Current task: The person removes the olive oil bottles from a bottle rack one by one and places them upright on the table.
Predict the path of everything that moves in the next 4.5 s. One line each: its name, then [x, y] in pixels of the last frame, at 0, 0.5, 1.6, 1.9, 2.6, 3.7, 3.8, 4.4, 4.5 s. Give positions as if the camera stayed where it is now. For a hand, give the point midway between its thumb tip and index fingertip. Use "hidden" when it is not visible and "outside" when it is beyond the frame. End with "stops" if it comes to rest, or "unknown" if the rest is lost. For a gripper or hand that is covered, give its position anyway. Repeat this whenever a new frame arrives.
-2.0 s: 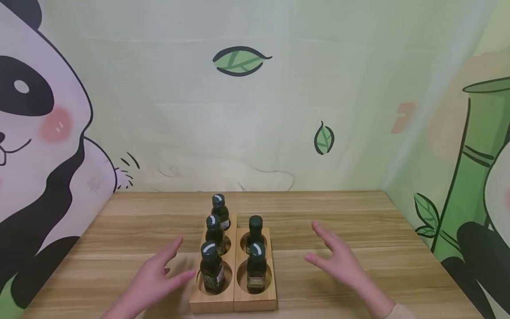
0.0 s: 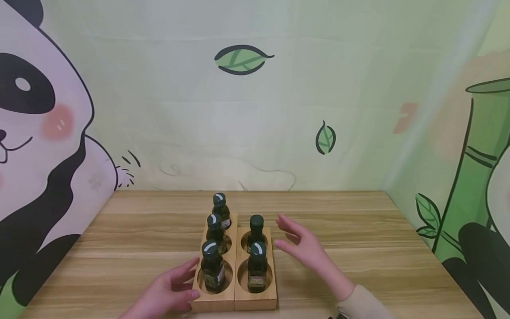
small dark bottle with plain green cap: [257, 233] [257, 233] [257, 233] [256, 233] [258, 230] [293, 212] [295, 214] [306, 217] [308, 217]
right hand: [272, 222] [267, 219] [253, 217] [253, 217] [257, 212] [291, 192] [293, 193] [303, 195] [304, 196]

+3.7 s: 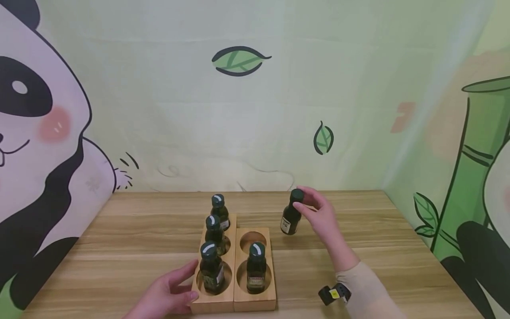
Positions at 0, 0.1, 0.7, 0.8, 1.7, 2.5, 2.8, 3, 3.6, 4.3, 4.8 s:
small dark bottle with plain green cap: [292, 213] [294, 214] [305, 217] [306, 218] stops
right hand: [289, 193] [291, 193] [301, 196] [302, 196] [304, 198] [308, 201] [310, 205] [312, 208] [305, 214] [292, 222] [279, 228]

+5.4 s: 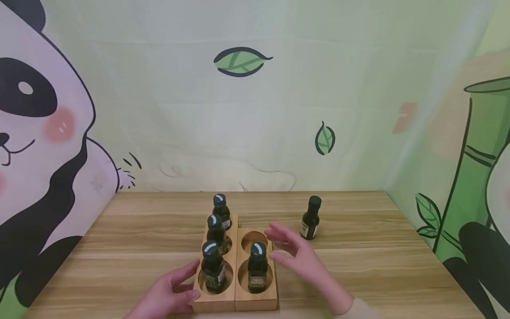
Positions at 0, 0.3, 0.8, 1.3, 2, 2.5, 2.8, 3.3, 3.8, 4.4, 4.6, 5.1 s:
olive oil bottle with white-striped cap: [257, 268] [257, 268] [257, 268] [257, 268] [258, 259] [262, 250] [270, 247] [284, 244] [303, 242] [324, 238] [329, 237] [334, 230]
right hand: [265, 232] [257, 236] [252, 241] [252, 242] [254, 234] [260, 225] [266, 222] [280, 219] [298, 217] [319, 214] [323, 212] [328, 207]

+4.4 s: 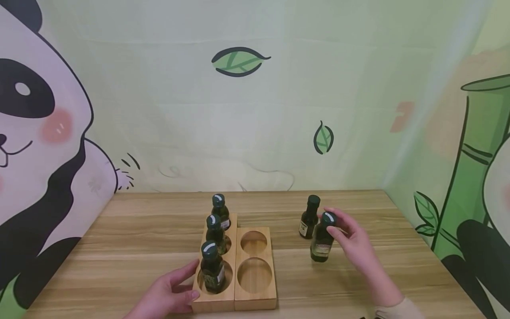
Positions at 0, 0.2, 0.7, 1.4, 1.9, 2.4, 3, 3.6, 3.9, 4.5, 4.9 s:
olive oil bottle with white-striped cap: [323, 237] [327, 236] [333, 229] [331, 222] [330, 220] stops
right hand: [317, 213] [322, 211] [327, 206] [324, 200] [323, 198] [322, 197] [322, 195] [326, 196] [330, 201] [336, 210] [334, 214]

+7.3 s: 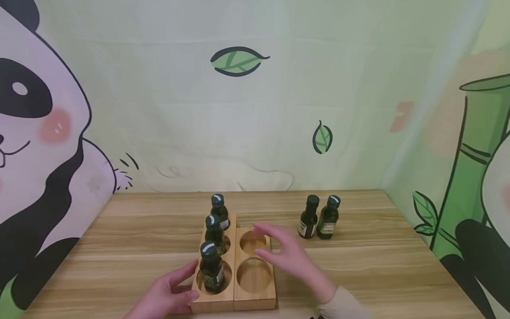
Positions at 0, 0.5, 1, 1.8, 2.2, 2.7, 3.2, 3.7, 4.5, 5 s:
olive oil bottle with white-striped cap: [211, 268] [211, 268] [211, 268] [211, 268] [211, 267] [211, 267] [212, 266] [218, 256] [243, 243] [266, 239]
right hand: [251, 231] [233, 235] [217, 238] [207, 242] [206, 244] [206, 243] [207, 241] [215, 232] [241, 219] [263, 215]

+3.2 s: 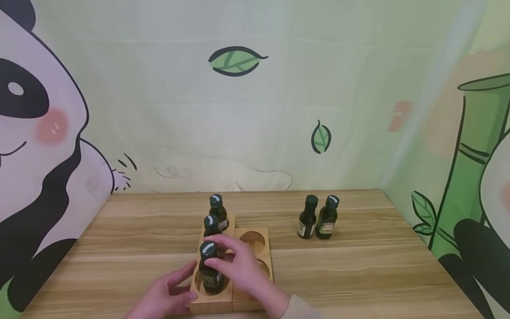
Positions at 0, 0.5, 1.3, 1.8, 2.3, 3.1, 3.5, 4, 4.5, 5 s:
olive oil bottle with white-striped cap: [210, 267] [216, 257] [241, 244] [264, 239] [285, 238] [307, 237] [322, 236] [334, 235] [342, 232] [347, 228]
right hand: [205, 242] [213, 233] [240, 219] [262, 215] [281, 214] [302, 214] [317, 213] [329, 212] [337, 208] [340, 204]

